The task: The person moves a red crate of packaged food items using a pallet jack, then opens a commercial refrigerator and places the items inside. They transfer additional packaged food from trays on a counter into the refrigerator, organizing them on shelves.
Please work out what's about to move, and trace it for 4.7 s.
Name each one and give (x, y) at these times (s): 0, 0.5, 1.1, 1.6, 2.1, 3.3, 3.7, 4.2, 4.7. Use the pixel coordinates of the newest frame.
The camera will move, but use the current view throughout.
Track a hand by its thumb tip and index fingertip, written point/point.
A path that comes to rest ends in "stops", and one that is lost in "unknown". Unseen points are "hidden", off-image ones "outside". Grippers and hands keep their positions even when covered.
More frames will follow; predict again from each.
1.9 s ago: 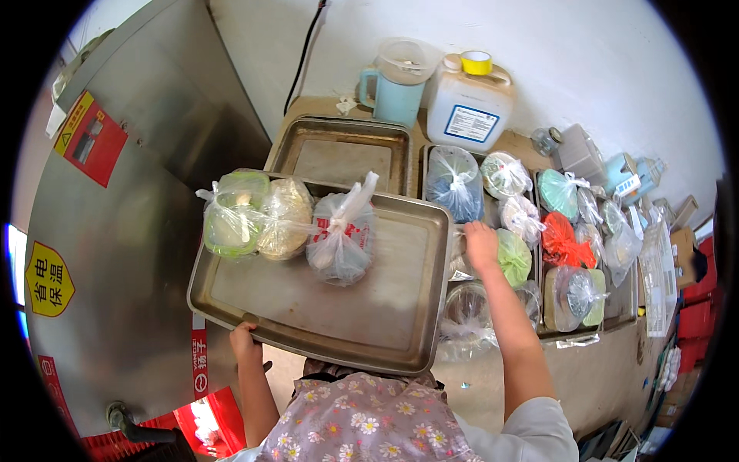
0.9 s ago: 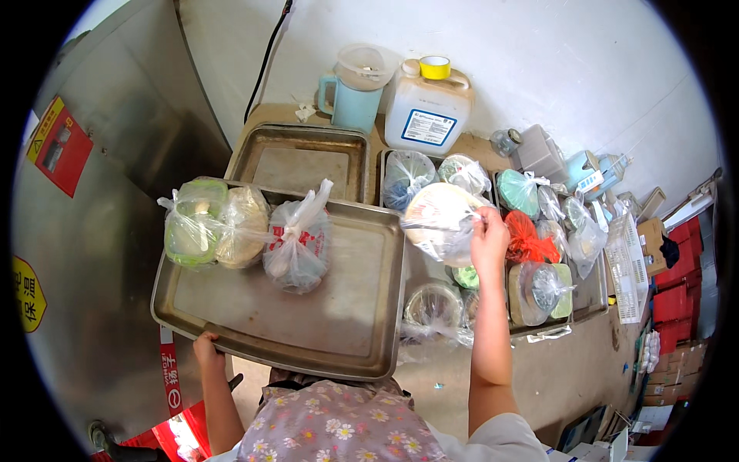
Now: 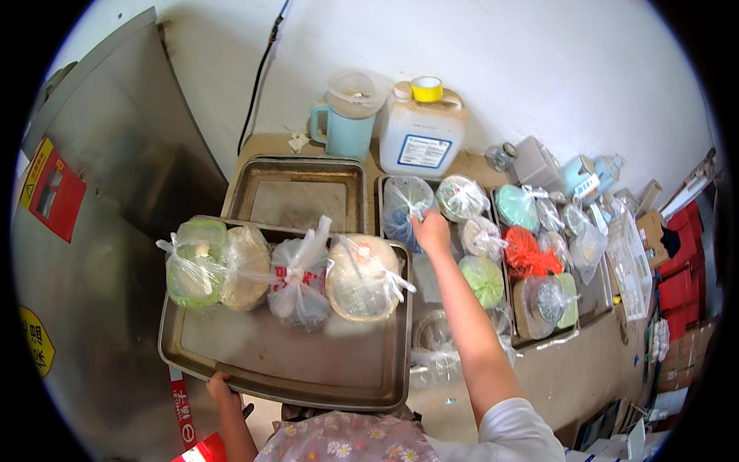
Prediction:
large metal tray: (286, 318) (285, 321) (287, 331) (283, 338) (287, 330) (283, 322) (275, 339) (297, 334) (286, 322)
bagged blue food containers: (409, 211) (421, 214) (350, 257) (203, 368) (200, 345) hidden (213, 340) stops
bagged round teal container: (517, 207) (517, 207) (517, 207) (517, 207) (517, 207) (510, 207) (513, 200) (502, 203) (312, 401)
left hand: (225, 374)/(221, 372) (234, 381)/(230, 378) (236, 372)/(233, 369) (224, 363)/(221, 351) (240, 377)/(232, 361) (195, 332)/(198, 335) (197, 358)/(202, 358) (210, 366)/(214, 363) (212, 358)/(215, 353)
right hand: (412, 219)/(425, 219) (436, 200)/(439, 199) (408, 206)/(394, 201) (210, 338)/(213, 336) (227, 379)/(202, 347) (506, 207)/(521, 210) (536, 187)/(532, 190) (545, 183)/(538, 178) (327, 370)/(329, 376)

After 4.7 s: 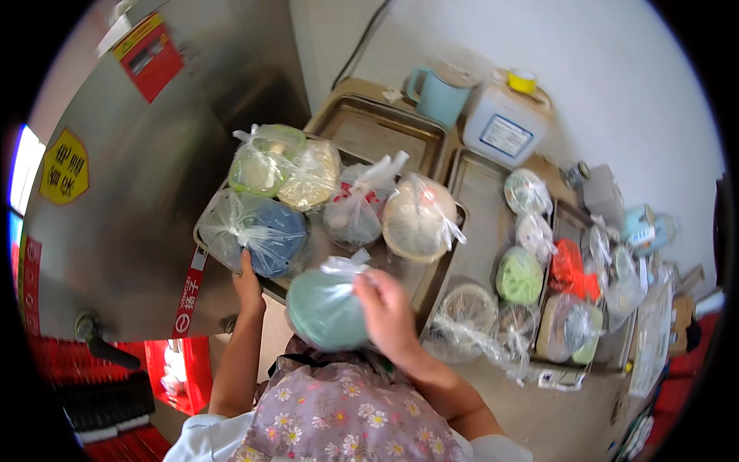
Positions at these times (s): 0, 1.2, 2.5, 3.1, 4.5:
large metal tray: (329, 245) (348, 243) (336, 245) (333, 241) hidden
bagged round teal container: (330, 306) (339, 278) (339, 278) (339, 278) hidden
light green rectangular lunch box: (589, 335) (589, 335) (589, 334) (574, 368) (339, 346)
left hand: (243, 252)/(248, 252) (241, 242)/(255, 249) (239, 239)/(244, 250) (236, 254)/(243, 256) (267, 332)/(281, 322)
right hand: (359, 281)/(357, 289) (392, 301)/(403, 283) (589, 347)/(584, 345) (562, 407)/(562, 394) (288, 355)/(300, 352)

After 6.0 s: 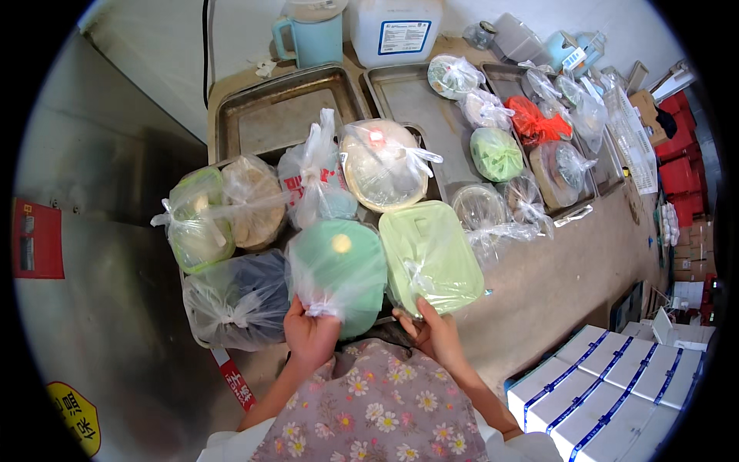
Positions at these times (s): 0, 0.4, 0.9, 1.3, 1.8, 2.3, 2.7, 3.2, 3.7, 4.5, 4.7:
large metal tray: (323, 248) (323, 248) (300, 241) (278, 267) (292, 266) hidden hidden hidden (301, 242) (290, 253) (287, 256)
bagged blue food containers: (237, 300) (237, 300) (237, 300) (237, 300) (240, 302) (242, 299) (242, 299) (242, 299) (242, 299) (264, 291) (266, 303)
bagged round teal container: (337, 275) (333, 276) (341, 268) (347, 265) (339, 270) (339, 270) (339, 270) (339, 270) (339, 270) (356, 268) (355, 267)
light green rectangular lunch box: (430, 256) (424, 258) (422, 252) (421, 250) (417, 259) (417, 259) (417, 259) (417, 259) (417, 259) (424, 247) (422, 237)
steel cabinet door: (110, 346) (110, 346) (110, 346) (110, 346) (110, 346) (110, 346) (110, 346) (123, 359) (113, 348) stops
left hand: (299, 290)/(310, 274) (310, 306)/(285, 284) (336, 300)/(311, 259) (345, 303)/(310, 263) (259, 284)/(223, 268) (275, 374)/(258, 377) (270, 435)/(266, 450) outside (195, 387)/(182, 394) (185, 254)/(200, 264) (180, 274)/(195, 277)
right hand: (425, 300)/(413, 297) (484, 288)/(488, 280) (443, 274)/(459, 247) (452, 265)/(466, 241) (451, 218)/(466, 211) unknown

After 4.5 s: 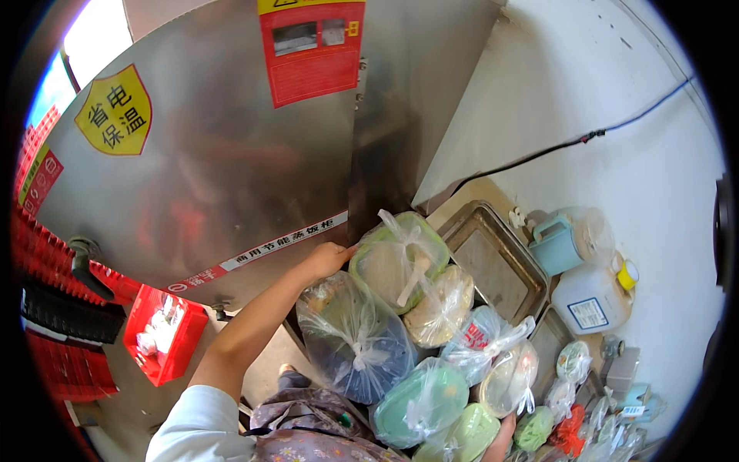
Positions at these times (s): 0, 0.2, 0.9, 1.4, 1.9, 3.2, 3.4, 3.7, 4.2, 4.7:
large metal tray: (410, 352) (409, 353) (399, 344) (398, 348) (400, 352) (226, 295) (221, 261) (245, 224) (284, 232) (333, 208)
bagged round cream container: (508, 379) (515, 372) (520, 351) (516, 347) (515, 331) (280, 212) (280, 185) (307, 179) (373, 203) (413, 199)
bagged blue food containers: (356, 340) (348, 348) (343, 362) (335, 373) (337, 381) (206, 370) (202, 334) (197, 282) (206, 244) (267, 201)
bagged round teal container: (420, 404) (423, 405) (437, 399) (441, 403) (449, 394) (284, 339) (273, 301) (274, 273) (297, 275) (339, 237)
light green rectangular lunch box: (462, 437) (471, 432) (500, 405) (501, 404) (508, 389) (342, 280) (330, 248) (339, 247) (376, 287) (399, 260)
left hand: (355, 249)/(346, 265) (337, 253)/(335, 266) (313, 270)/(309, 285) (304, 271)/(300, 293) (290, 287)/(286, 305) unknown
right hand: (511, 407)/(499, 404) (517, 397)/(506, 394) (523, 364)/(515, 366) (522, 366)/(516, 368) (524, 355)/(518, 356) (319, 214)/(321, 221) (317, 190)/(324, 193) (342, 189)/(357, 193) (401, 247)/(401, 255) (432, 241)/(427, 249)

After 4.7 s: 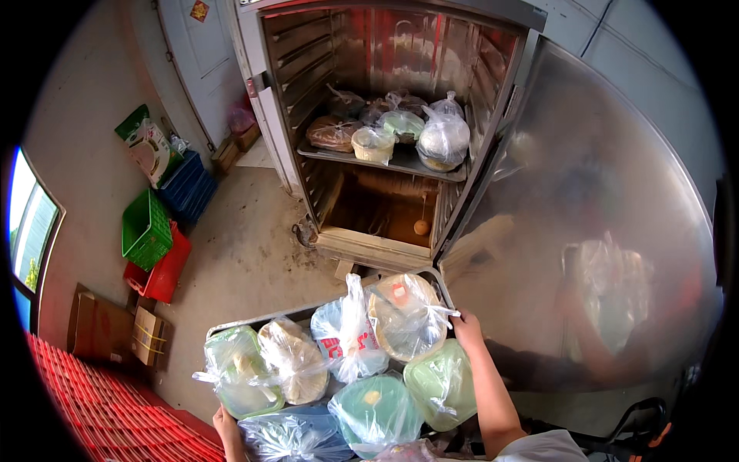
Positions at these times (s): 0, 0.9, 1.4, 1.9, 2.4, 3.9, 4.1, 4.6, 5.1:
large metal tray: (341, 375) (366, 250) (366, 239) (378, 246) (376, 247) (389, 236) (383, 239) (398, 230) (398, 219)
bagged round cream container: (406, 316) (438, 230) (428, 235) (423, 238) (417, 234) hidden hidden hidden hidden
bagged blue food containers: (294, 434) (312, 255) (309, 230) (311, 240) (308, 245) (335, 219) (335, 212) hidden hidden
bagged round teal container: (376, 412) (375, 254) (367, 235) (369, 246) (368, 255) (393, 221) (389, 216) (396, 203) (396, 198)
light green rectangular lunch box: (442, 383) (425, 254) (417, 238) (426, 255) (426, 261) (445, 228) (442, 222) (445, 209) (445, 203)
left hand: (221, 402)/(234, 407) (278, 233)/(279, 242) (287, 213)/(287, 224) (292, 231)/(298, 238) (280, 224)/(287, 231) (296, 256)/(305, 268) (297, 240)/(309, 244) (320, 225)/(324, 222) (341, 236)/(339, 227)
right hand: (452, 311)/(452, 316) (469, 253)/(465, 255) (461, 249)/(459, 255) (467, 221)/(466, 231) (464, 234)/(462, 244) (474, 264)/(467, 262) (473, 258)/(463, 255) (471, 237)/(471, 227) (451, 245)/(446, 245)

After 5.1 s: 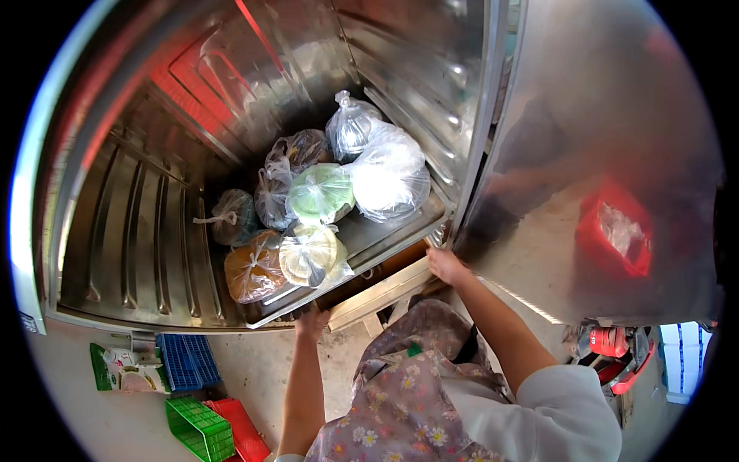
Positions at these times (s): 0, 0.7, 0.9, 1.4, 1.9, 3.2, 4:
large metal tray: (368, 270) (355, 257) (355, 257) hidden hidden hidden hidden
steel cabinet door: (589, 179) (589, 179) (589, 179) (589, 179) (606, 238) (500, 359) (629, 213)
left hand: (326, 318)/(315, 309) (376, 389)/(372, 387) (402, 394)/(395, 396) (454, 388)/(448, 384) (580, 362)/(580, 358) (512, 393)/(505, 391) (625, 221)/(629, 202)
right hand: (431, 253)/(426, 257) (517, 389)/(512, 393) (521, 393)/(516, 389) (499, 433)/(492, 426) (517, 428)/(508, 429) (581, 364)/(576, 362) (614, 260)/(611, 258)

